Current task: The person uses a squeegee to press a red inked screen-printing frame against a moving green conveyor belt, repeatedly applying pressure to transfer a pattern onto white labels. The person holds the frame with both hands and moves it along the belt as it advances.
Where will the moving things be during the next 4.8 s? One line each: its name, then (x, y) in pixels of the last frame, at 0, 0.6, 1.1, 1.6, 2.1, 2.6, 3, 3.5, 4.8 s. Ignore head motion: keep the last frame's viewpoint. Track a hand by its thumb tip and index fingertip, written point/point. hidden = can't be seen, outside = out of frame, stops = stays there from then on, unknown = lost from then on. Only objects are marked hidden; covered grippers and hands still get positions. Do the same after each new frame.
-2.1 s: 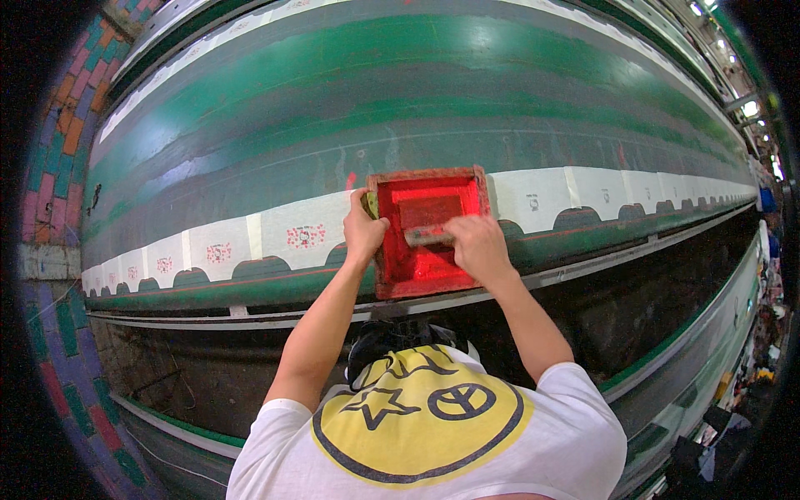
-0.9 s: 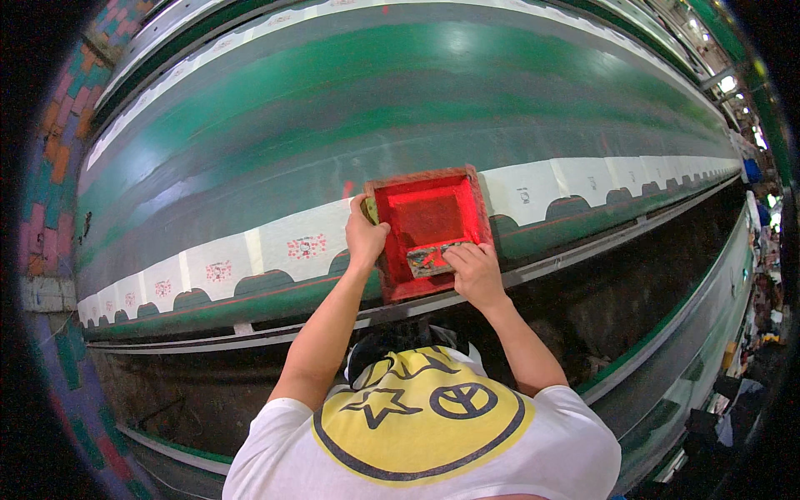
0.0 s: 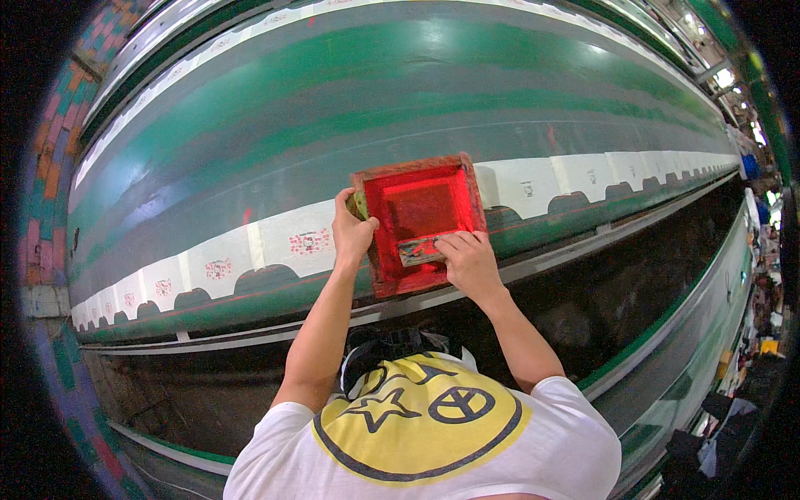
red-inked wooden screen-printing frame: (419, 222) (426, 226) (424, 227) (427, 228) (426, 228) (453, 216) (512, 206) stops
ink-stained squeegee: (428, 249) (438, 251) (434, 237) (438, 252) (428, 226) (466, 238) (530, 225) (540, 224) (536, 214)
left hand: (373, 220)/(352, 190) (380, 221)/(360, 192) (380, 224)/(361, 193) (382, 223)/(363, 193) (385, 222)/(365, 193) (407, 213)/(386, 180) (477, 200)/(457, 169) (481, 198)/(461, 169) (483, 200)/(462, 173)
right hand: (447, 256)/(440, 246) (457, 260)/(448, 248) (453, 238)/(444, 231) (458, 254)/(449, 247) (449, 229)/(441, 220) (485, 243)/(477, 231) (543, 231)/(536, 222) (550, 230)/(546, 223) (546, 221)/(539, 212)

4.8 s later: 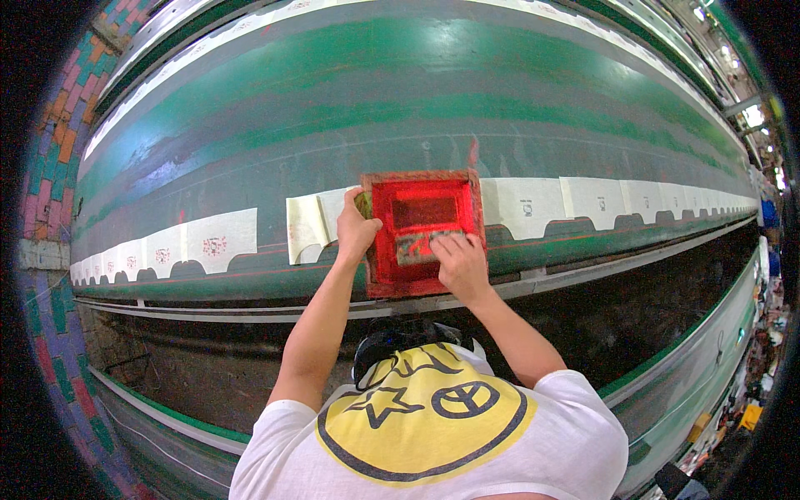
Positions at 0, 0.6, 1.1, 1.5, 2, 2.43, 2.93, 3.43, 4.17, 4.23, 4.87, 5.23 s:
ink-stained squeegee: (426, 246) (426, 213) (431, 274) (429, 272) (433, 276) (433, 276) (433, 276) (433, 276) (433, 276) (433, 276) (430, 273) (520, 263)
white printed fabric piece: (314, 225) (314, 225) (314, 225) (326, 213) (332, 213) (303, 228) (299, 227) (297, 229) (310, 228) stops
left hand: (378, 222)/(359, 191) (380, 220)/(362, 189) (375, 215)/(353, 182) (309, 222)/(302, 211) (325, 207)/(321, 199) (268, 209)/(262, 201) (264, 210)/(257, 200) (259, 210)/(251, 200) (315, 215)/(308, 202) (325, 217)/(319, 204) (378, 214)/(349, 184) (374, 220)/(349, 186)
right hand: (442, 256)/(435, 244) (442, 220)/(435, 208) (436, 296)/(436, 274) (406, 290)/(416, 268) (360, 298)/(369, 282) (330, 296)/(336, 283) (320, 297)/(327, 284) (324, 296)/(329, 284) (360, 301)/(368, 288) (369, 299)/(377, 286) (448, 282)/(455, 266) (479, 247)/(485, 237)

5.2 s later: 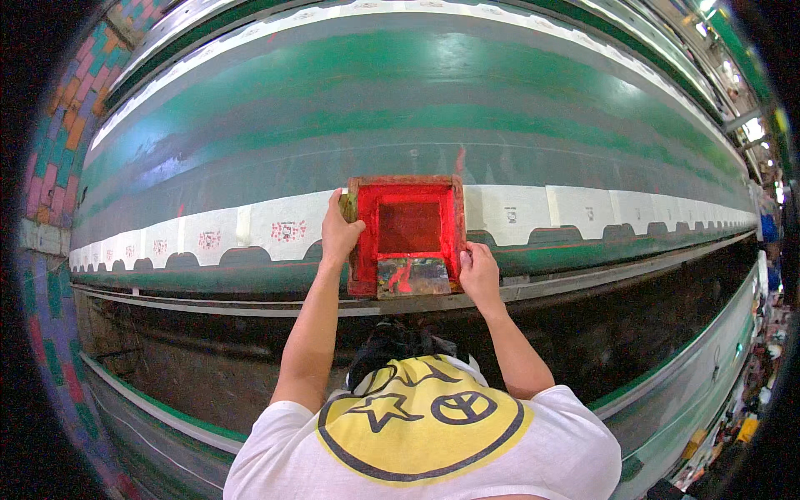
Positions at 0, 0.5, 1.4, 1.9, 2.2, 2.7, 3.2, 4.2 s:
red-inked wooden screen-printing frame: (405, 235) (409, 232) (491, 231) (491, 231) (492, 231) (493, 231) (493, 230) (500, 231)
ink-stained squeegee: (412, 276) (412, 276) (412, 276) (412, 276) (412, 276) (497, 270) (496, 268) (497, 259)
left hand: (360, 223)/(338, 189) (364, 215)/(341, 181) (460, 217)/(441, 184) (459, 218)/(439, 186) (459, 217)/(438, 186) (459, 218)/(437, 186) (460, 218)/(439, 185) (461, 218)/(448, 185)
right hand: (462, 252)/(468, 243) (467, 248)/(473, 246) (543, 247)/(545, 243) (542, 248)/(544, 244) (543, 249)/(546, 243) (517, 292)/(516, 271) (526, 271)/(518, 260) (521, 264)/(515, 252)

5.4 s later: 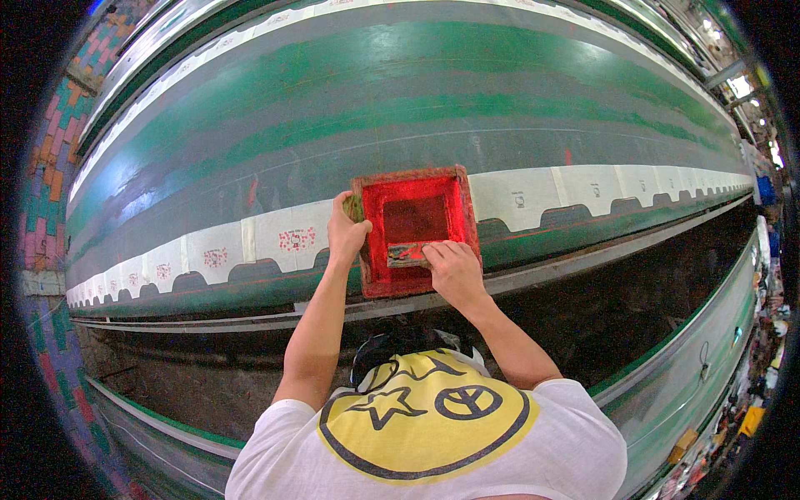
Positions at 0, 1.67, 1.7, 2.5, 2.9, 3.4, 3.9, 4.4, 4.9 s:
red-inked wooden screen-printing frame: (415, 230) (448, 227) (457, 226) (517, 215) stops
ink-stained squeegee: (416, 254) (446, 254) (455, 252) (511, 240) (512, 240) (502, 184) (498, 238) (507, 191) (506, 185)
left hand: (368, 224)/(350, 193) (397, 223)/(379, 189) (406, 221)/(387, 188) (473, 209)/(454, 178) (473, 210)/(455, 178) (473, 207)/(456, 178) (465, 189)/(453, 179) (471, 189)/(455, 177) (478, 207)/(455, 177)
right hand: (434, 262)/(428, 249) (469, 261)/(460, 249) (478, 259)/(470, 247) (538, 244)/(532, 235) (539, 243)/(532, 235) (529, 188)/(523, 181) (527, 234)/(518, 228) (535, 195)/(528, 188) (536, 188)/(527, 183)

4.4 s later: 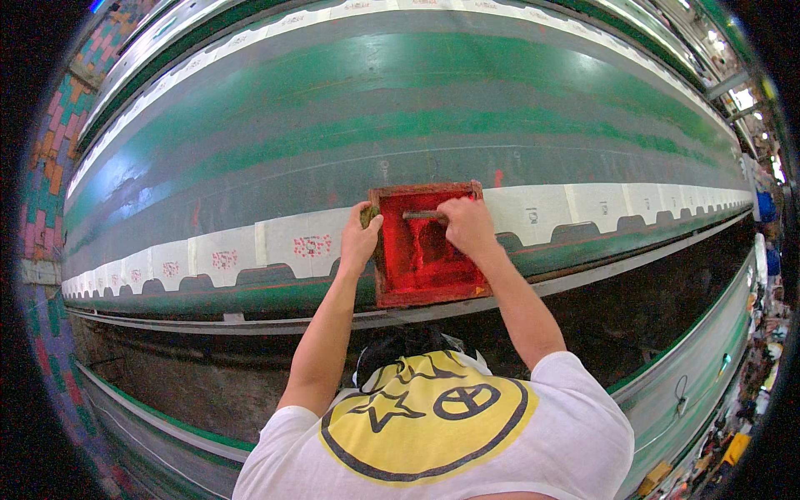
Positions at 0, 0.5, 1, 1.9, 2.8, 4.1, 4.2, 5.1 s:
red-inked wooden screen-printing frame: (430, 244) (430, 242) (431, 242) (525, 227) (521, 229) (582, 215) (592, 216) (595, 218)
ink-stained squeegee: (430, 215) (427, 210) (430, 265) (531, 248) (528, 243) (586, 235) (595, 234) (603, 241)
left hand: (380, 216)/(368, 202) (390, 234)/(368, 203) (384, 233)/(367, 202) (481, 221)/(465, 191) (483, 223)/(469, 193) (552, 211)/(537, 180) (562, 211)/(548, 182) (563, 212)/(552, 185)
right hand: (451, 221)/(443, 214) (449, 215)/(439, 209) (447, 274)/(440, 263) (544, 254)/(540, 246) (540, 252)/(536, 243) (597, 242)/(593, 234) (605, 241)/(601, 233) (612, 248)/(609, 239)

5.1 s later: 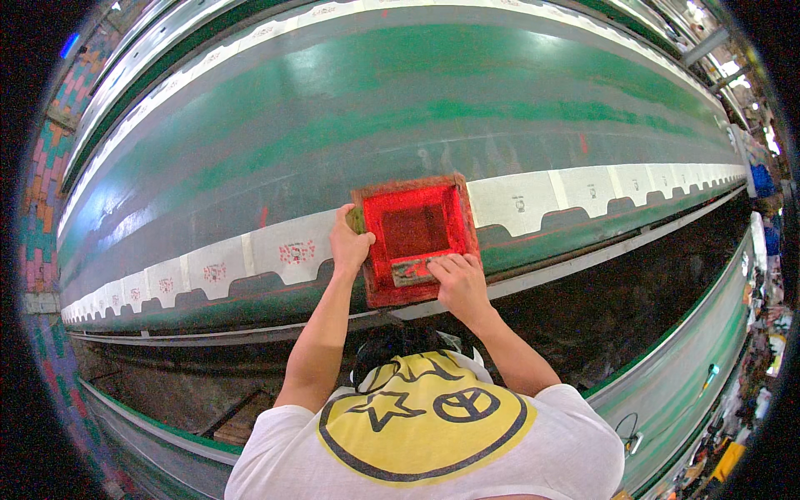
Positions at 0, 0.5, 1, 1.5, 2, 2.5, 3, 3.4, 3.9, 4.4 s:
red-inked wooden screen-printing frame: (415, 239) (414, 238) (418, 239) (466, 223) (515, 218) (515, 217) (509, 219) (511, 220) (525, 214) (583, 203)
ink-stained squeegee: (421, 270) (409, 216) (415, 260) (466, 245) (519, 238) (521, 241) (513, 202) (513, 206) (528, 236) (591, 221)
left hand: (370, 236)/(352, 206) (373, 235)/(355, 206) (374, 236)/(355, 207) (417, 222)/(396, 189) (471, 215)/(453, 185) (471, 216)/(454, 184) (471, 215)/(454, 186) (474, 215)/(454, 187) (485, 211)/(465, 180) (547, 199)/(532, 170)
right hand: (438, 278)/(432, 267) (429, 222)/(422, 215) (434, 261)/(424, 252) (485, 253)/(478, 242) (535, 244)/(529, 235) (538, 249)/(530, 238) (528, 207)/(523, 202) (530, 211)/(522, 203) (546, 243)/(540, 232) (602, 226)/(598, 219)

